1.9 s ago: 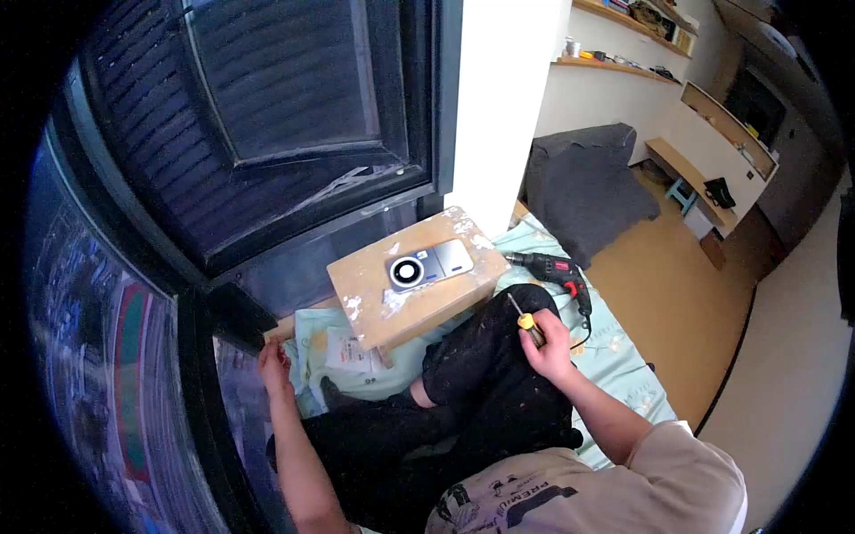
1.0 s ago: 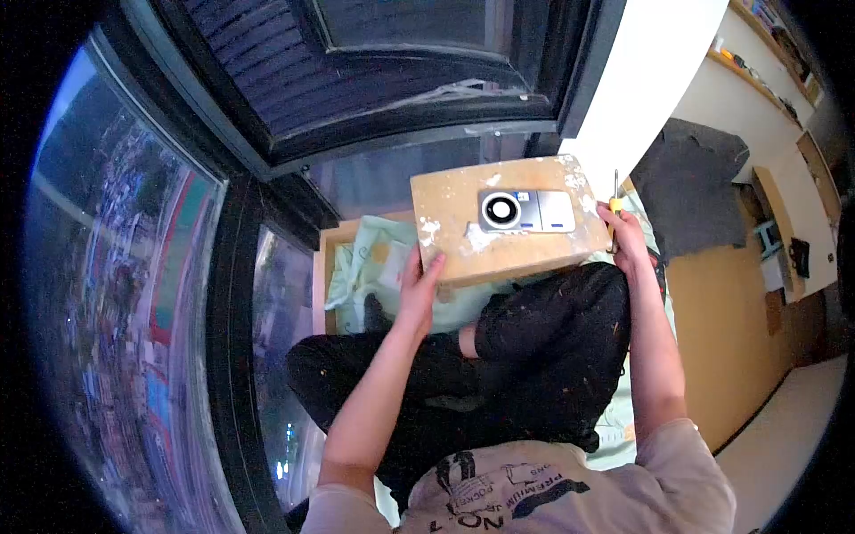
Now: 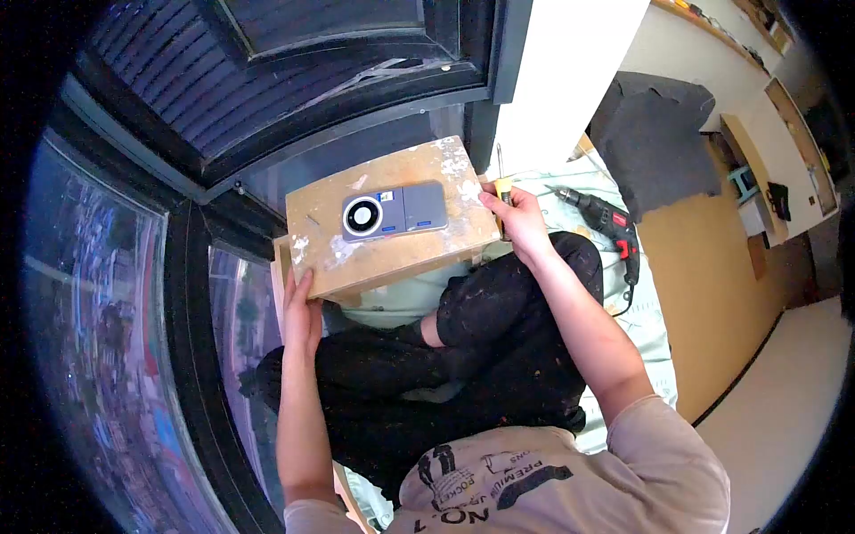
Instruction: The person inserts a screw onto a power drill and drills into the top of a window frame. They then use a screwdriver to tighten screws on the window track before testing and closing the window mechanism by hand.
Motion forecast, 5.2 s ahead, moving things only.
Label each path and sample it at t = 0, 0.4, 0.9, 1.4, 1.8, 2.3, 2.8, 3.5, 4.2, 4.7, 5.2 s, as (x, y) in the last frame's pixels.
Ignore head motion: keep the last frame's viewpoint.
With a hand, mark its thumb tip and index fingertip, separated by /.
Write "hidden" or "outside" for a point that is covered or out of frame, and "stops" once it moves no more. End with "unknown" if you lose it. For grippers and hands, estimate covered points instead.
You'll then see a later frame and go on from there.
yellow and black screwdriver: (504, 190) (507, 189) (487, 172) (488, 170) (484, 167) (475, 171) (478, 172) (656, 196) (439, 183) (439, 158) (427, 155)
silver smartphone: (394, 211) (394, 211) (394, 211) (412, 213) (427, 204) (450, 201) (419, 207) (413, 227) stops
left hand: (307, 271)/(303, 255) (306, 271)/(298, 258) (325, 235)/(305, 200) (408, 241)/(402, 192) (438, 230)/(415, 190) (477, 226)/(439, 190) (436, 225)/(405, 190) (387, 275)/(368, 251) (405, 140)/(420, 145) (424, 113)/(445, 119) (417, 120)/(436, 117)
right hand: (484, 196)/(480, 192) (483, 195)/(481, 191) (469, 184)/(474, 183) (486, 196)/(496, 161) (482, 192)/(492, 157) (473, 197)/(479, 161) (476, 200)/(487, 161) (664, 182)/(657, 179) (446, 199)/(434, 182) (434, 187)/(448, 141) (425, 183)/(434, 137)

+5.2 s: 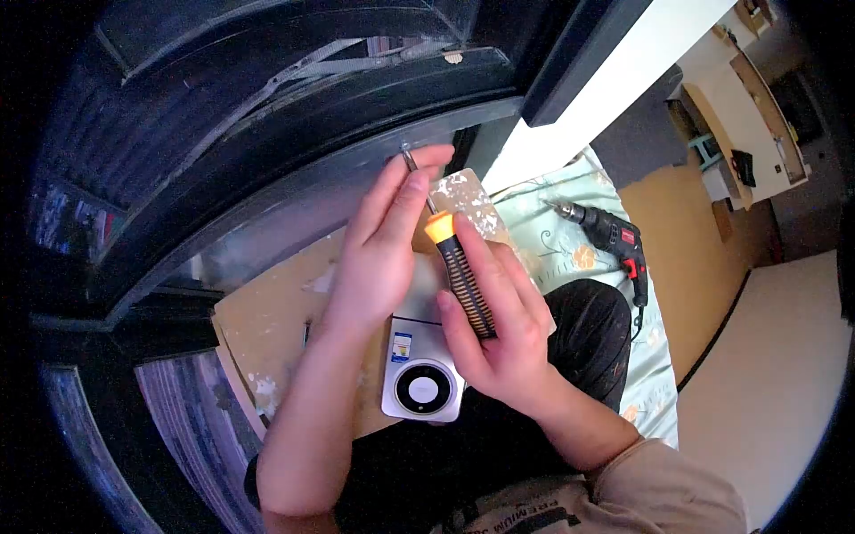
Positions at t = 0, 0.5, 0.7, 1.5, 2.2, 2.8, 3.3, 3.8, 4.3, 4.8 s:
yellow and black screwdriver: (450, 248) (451, 242) (450, 240) (470, 236) (464, 235) (456, 234) (447, 251) (453, 244) (449, 247) (462, 237)
left hand: (419, 170)/(447, 156) (417, 168)/(441, 146) (412, 165)/(443, 147) (425, 159)/(462, 176) (419, 159)/(468, 165) (412, 154)/(451, 169) (406, 154)/(454, 170) (420, 156)/(465, 170) (416, 154)/(466, 148) (419, 153)/(471, 147)
right hand: (450, 297)/(466, 218) (459, 289)/(465, 219) (462, 287)/(462, 215) (479, 263)/(466, 223) (494, 237)/(456, 229) (455, 265)/(473, 206) (484, 244)/(453, 259) (442, 266)/(451, 220) (465, 243)/(435, 246) (479, 243)/(447, 233)

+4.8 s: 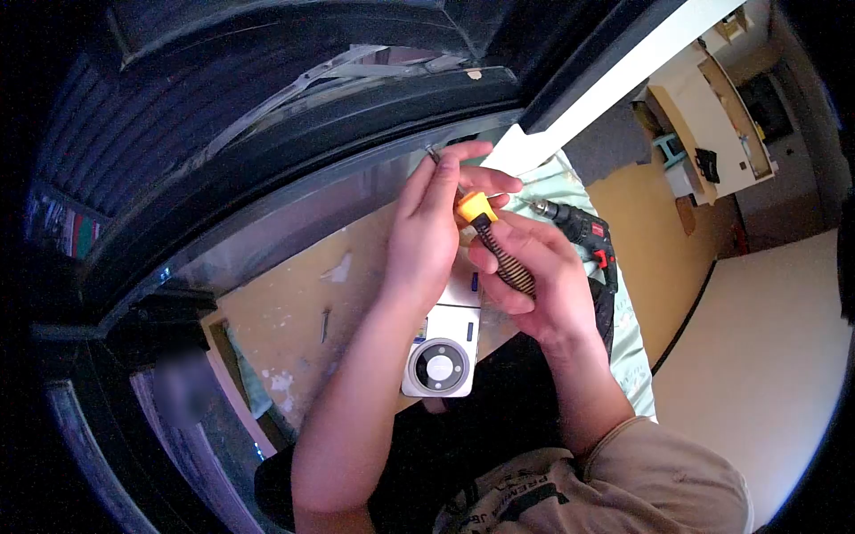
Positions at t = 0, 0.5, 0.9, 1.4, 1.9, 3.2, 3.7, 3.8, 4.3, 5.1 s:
yellow and black screwdriver: (484, 224) (474, 237) (472, 232) (479, 228) (470, 230) (493, 285) (492, 215) (479, 204) (480, 222) (510, 224)
left hand: (445, 153)/(485, 150) (444, 153)/(477, 156) (444, 153)/(479, 152) (432, 150)/(466, 143) (415, 154)/(423, 151) (409, 150)/(422, 155) (407, 161)/(415, 163) (406, 162)/(412, 163) (408, 159)/(416, 160) (411, 155)/(418, 161)
right hand: (500, 229)/(470, 221) (495, 240)/(462, 246) (473, 252)/(455, 227) (486, 249)/(464, 237) (466, 261)/(466, 221) (475, 273)/(489, 245) (480, 267)/(489, 245) (482, 241)/(486, 222) (482, 240)/(480, 230) (465, 222)/(488, 195)

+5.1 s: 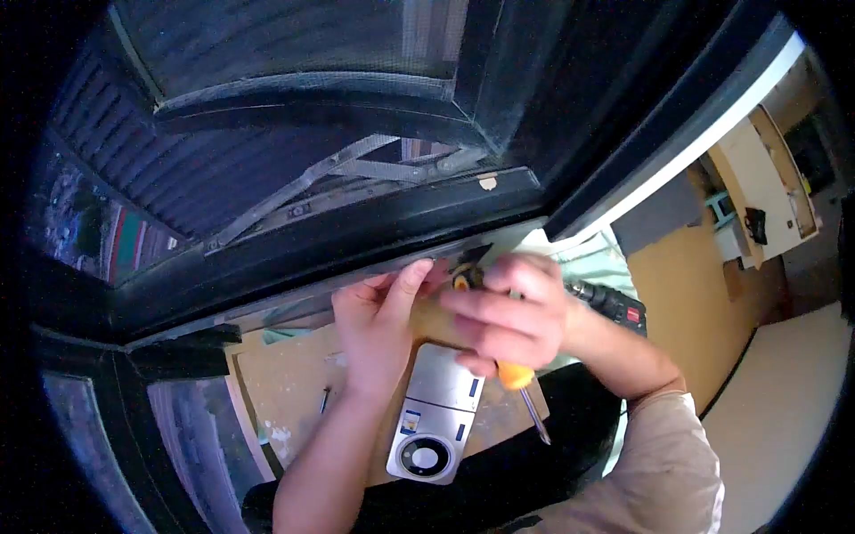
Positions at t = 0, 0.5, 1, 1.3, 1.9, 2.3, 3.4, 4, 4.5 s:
yellow and black screwdriver: (505, 358) (492, 359) (476, 348) (474, 345) (475, 354) (470, 347) (576, 429) (574, 427) (572, 422)
left hand: (419, 263)/(429, 264) (445, 289)/(474, 281) (444, 277)/(461, 261) (441, 279)/(445, 257) (447, 283)/(450, 265) (434, 282)/(449, 265) unknown
right hand: (456, 352)/(489, 322) (483, 390)/(482, 351) (469, 380)/(490, 326) (470, 375)/(489, 322) (500, 363)/(467, 340) (464, 378)/(471, 331) (577, 439)/(587, 420) (574, 436)/(586, 416) (573, 432)/(583, 412)

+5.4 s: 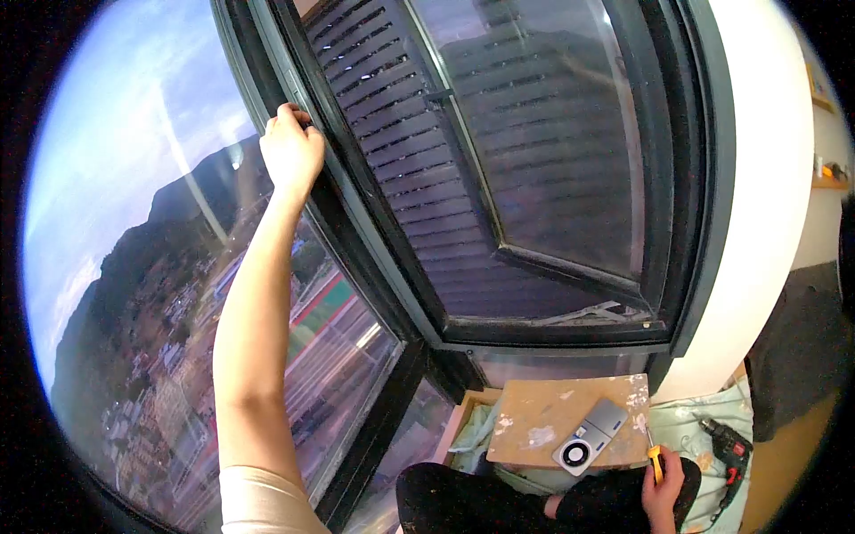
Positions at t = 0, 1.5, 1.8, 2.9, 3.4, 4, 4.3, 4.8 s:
yellow and black screwdriver: (655, 458) hidden (449, 452) (450, 455) (445, 453) (447, 452) (441, 453) (379, 307)

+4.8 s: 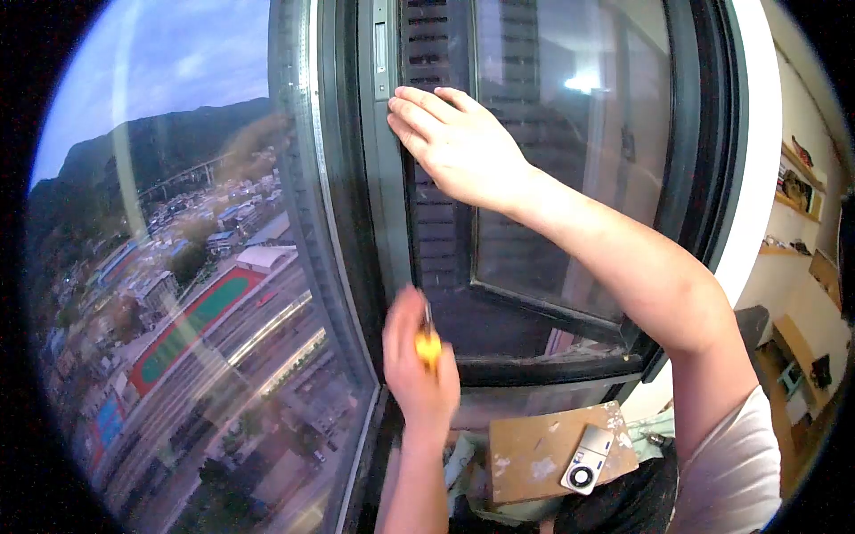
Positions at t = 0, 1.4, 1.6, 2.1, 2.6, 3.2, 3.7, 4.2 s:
yellow and black screwdriver: (427, 347) (565, 494) (613, 506) (621, 511) (617, 516) stops
left hand: (437, 344)/(419, 298) (431, 406)/(436, 401) (429, 382)/(432, 385) (409, 385)/(416, 384) (431, 348)/(414, 328) (420, 175)/(398, 118) (408, 117)/(381, 82) (418, 115)/(396, 83)
right hand: (426, 146)/(399, 115) (554, 514)/(559, 509) (600, 527)/(606, 521) (608, 528)/(614, 524) stops

